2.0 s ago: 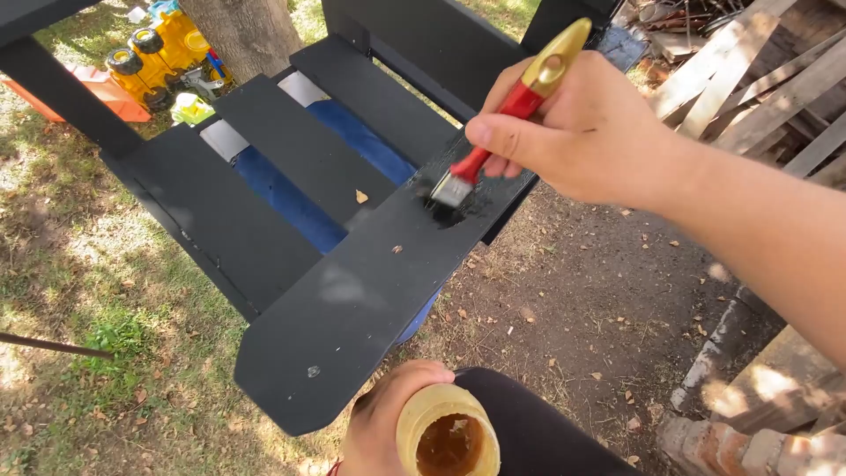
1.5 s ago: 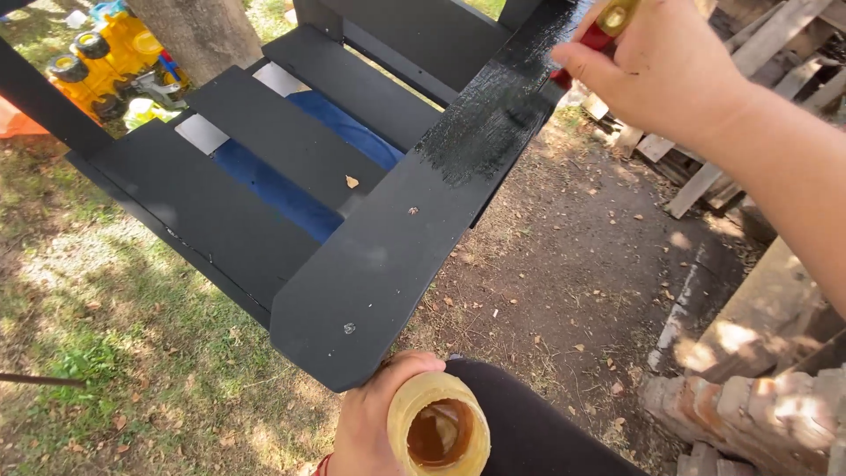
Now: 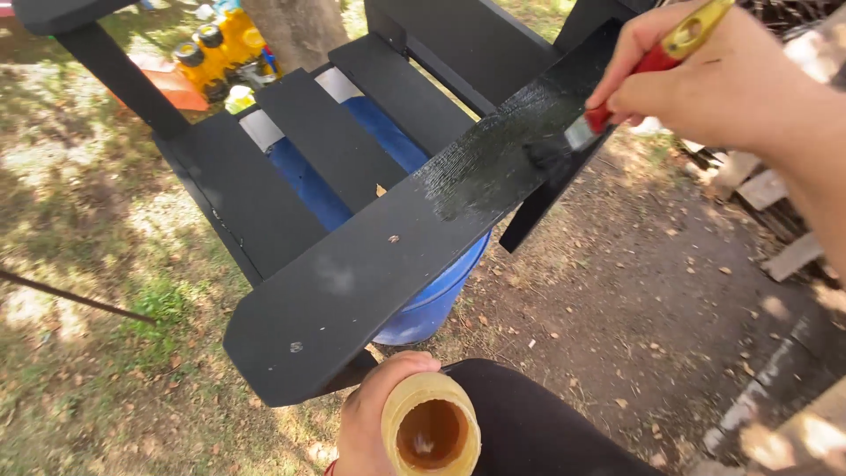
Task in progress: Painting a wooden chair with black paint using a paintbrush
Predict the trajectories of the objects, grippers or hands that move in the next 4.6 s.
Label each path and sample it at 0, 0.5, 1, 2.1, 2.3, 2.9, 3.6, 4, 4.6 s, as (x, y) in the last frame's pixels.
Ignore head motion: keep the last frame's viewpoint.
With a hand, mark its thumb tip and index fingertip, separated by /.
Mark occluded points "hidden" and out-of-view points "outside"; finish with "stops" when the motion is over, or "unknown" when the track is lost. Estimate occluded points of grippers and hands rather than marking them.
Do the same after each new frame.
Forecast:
red and gold paintbrush: (634, 79) (596, 104) (717, 28) outside (624, 61) outside (381, 173) (532, 105) hidden
jar of amber varnish: (430, 424) (529, 379) (554, 374) (597, 369) (581, 373) (493, 399) (415, 446) (401, 455) (393, 457)
left hand: (450, 412)/(433, 365) (549, 358)/(520, 327) (576, 351)/(543, 323) (632, 362)/(574, 319) (613, 359)/(562, 325) (538, 416)/(483, 344) (448, 469)/(409, 385) outside/(390, 395) (414, 462)/(359, 403)
right hand: (615, 101)/(597, 111) (574, 135)/(583, 152) (712, 32)/(702, 44) outside/(713, 10) (618, 82)/(611, 107) outside (350, 201)/(363, 204) (521, 97)/(499, 115) unknown

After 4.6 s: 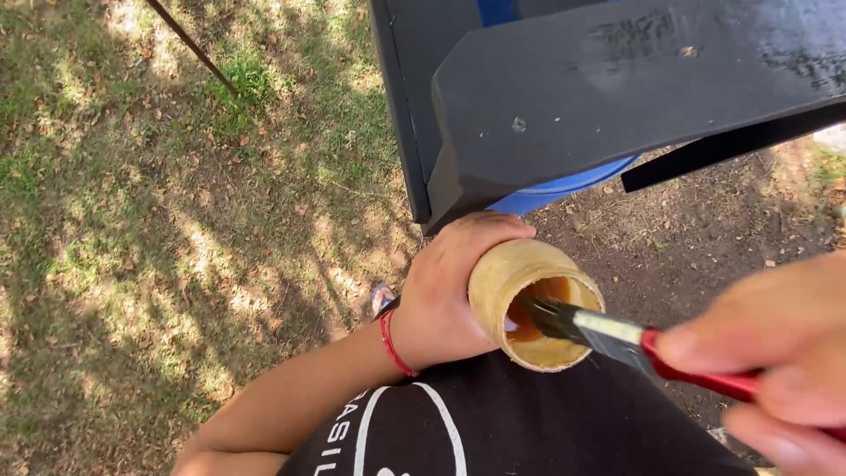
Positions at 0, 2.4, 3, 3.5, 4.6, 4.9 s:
red and gold paintbrush: hidden (669, 397) (638, 360) (810, 179) (838, 5) (698, 20)
jar of amber varnish: (535, 304) (513, 344) (490, 362) (484, 323) (285, 263) (272, 254)
left hand: (550, 321)/(526, 234) (515, 329)/(489, 262) (496, 358)/(469, 282) (510, 344)/(472, 265) (322, 298)/(304, 205) (309, 287)/(295, 200)

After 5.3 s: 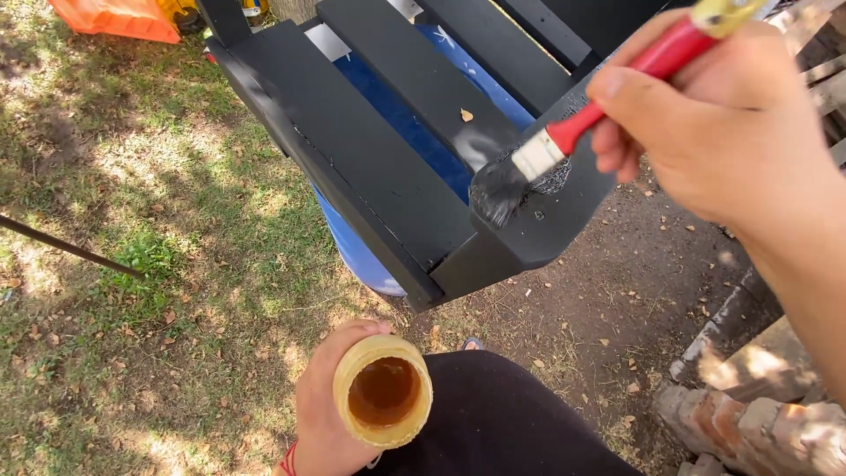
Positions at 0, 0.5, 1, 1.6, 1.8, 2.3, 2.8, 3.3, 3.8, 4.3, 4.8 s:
red and gold paintbrush: (601, 106) (600, 91) (607, 80) (639, 43) (624, 40) (654, 17) (632, 82) (738, 23) (731, 51) (728, 131) (726, 152)
jar of amber varnish: (382, 389) (371, 388) (370, 384) (363, 374) (366, 373) (360, 384) (361, 388) (353, 392) (364, 390) (354, 384) (355, 382)
left hand: (424, 403)/(377, 333) (414, 398)/(364, 330) (415, 391)/(372, 323) (417, 385)/(369, 321) (421, 390)/(374, 322) (416, 389)/(364, 334) (417, 395)/(365, 335) (409, 398)/(361, 342) (417, 400)/(374, 340) (407, 401)/(363, 341) (405, 401)/(356, 338)
right hand: (607, 66)/(611, 90) (594, 64)/(604, 89) (612, 47)/(619, 71) (632, 40)/(624, 60) (617, 17)/(624, 46) (646, 12)/(647, 49) (625, 61)/(630, 94) (707, 30)/(710, 66) (733, 35)/(734, 79) (718, 129)/(699, 135) (716, 154)/(708, 150)

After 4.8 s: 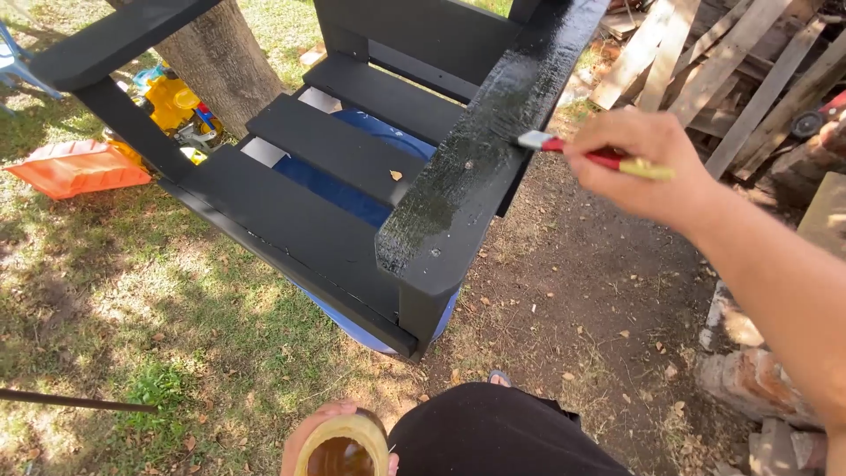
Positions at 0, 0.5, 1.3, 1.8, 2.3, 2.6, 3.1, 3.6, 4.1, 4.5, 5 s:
red and gold paintbrush: (582, 152) (600, 180) (516, 131) (583, 26) (449, 186) (476, 172) (541, 130) (519, 140) (608, 97) (617, 72) (564, 167)
jar of amber varnish: (342, 448) (337, 436) (352, 437) (344, 460) outside outside outside outside outside outside (348, 472)
left hand: (395, 452)/(335, 407) (391, 451)/(340, 407) (405, 441)/(358, 410) (398, 468)/(332, 425) outside/(339, 435) outside/(335, 442) outside/(322, 446) outside/(327, 438) outside/(331, 439) outside/(336, 441) (405, 470)/(348, 429)
right hand: (575, 156)/(568, 155) (590, 183)/(580, 186) (499, 109)/(501, 144) (577, 1)/(617, 38) (423, 172)/(438, 205) (465, 147)/(470, 178) (510, 134)/(524, 151) (503, 127)/(524, 156) (607, 66)/(598, 112) (702, 31)/(674, 66) (565, 189)/(561, 164)

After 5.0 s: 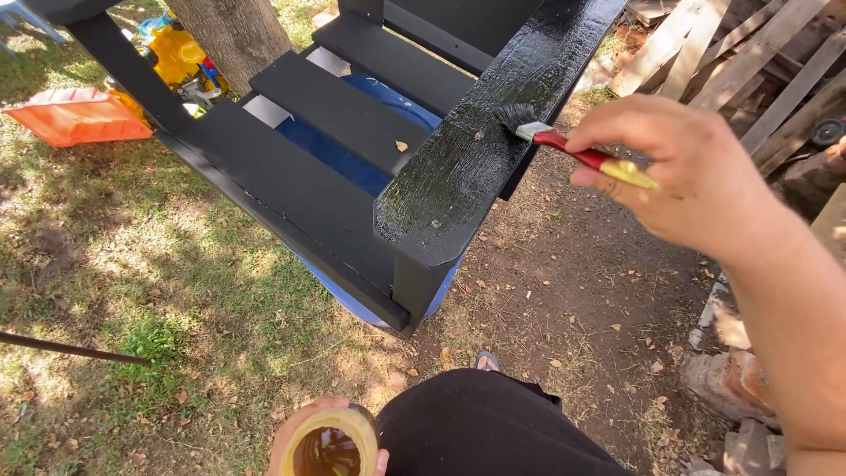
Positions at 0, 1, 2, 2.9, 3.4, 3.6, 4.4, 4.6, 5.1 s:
red and gold paintbrush: (576, 151) (629, 73) (588, 61) (647, 58) (435, 124) (468, 241) (568, 253) (535, 169) (565, 105)
jar of amber varnish: (329, 443) (330, 434) (333, 434) (344, 434) (345, 456) (344, 456) (321, 451) (322, 448) (320, 443)
left hand: (386, 445)/(332, 401) (387, 438)/(332, 392) (386, 440)/(329, 392) (398, 429)/(346, 392) (399, 448)/(334, 401) (396, 448)/(337, 401) (377, 445)/(317, 395) (377, 444)/(320, 393) (375, 437)/(323, 391)
right hand: (575, 174)/(573, 146) (618, 70)/(617, 69) (576, 54)/(599, 91) (647, 42)/(626, 55) (404, 111)/(406, 125) (465, 260)/(450, 228) (597, 261)/(566, 242) (537, 128)/(530, 158) (553, 80)/(559, 109)

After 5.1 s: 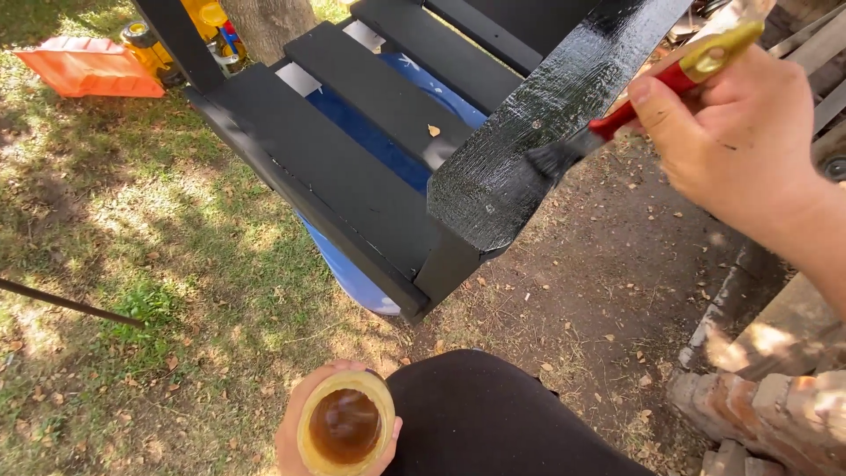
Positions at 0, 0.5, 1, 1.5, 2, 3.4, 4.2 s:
red and gold paintbrush: (641, 103) (612, 189) (685, 20) (565, 130) (533, 147) (616, 23) outside
jar of amber varnish: (346, 422) (349, 414) (346, 410) (346, 412) (344, 414) (366, 408) hidden
right hand: (635, 76)/(632, 107) (614, 177)/(591, 190) (687, 5)/(729, 62) (562, 95)/(553, 148) (517, 130)/(522, 171) (600, 17)/(605, 37) outside

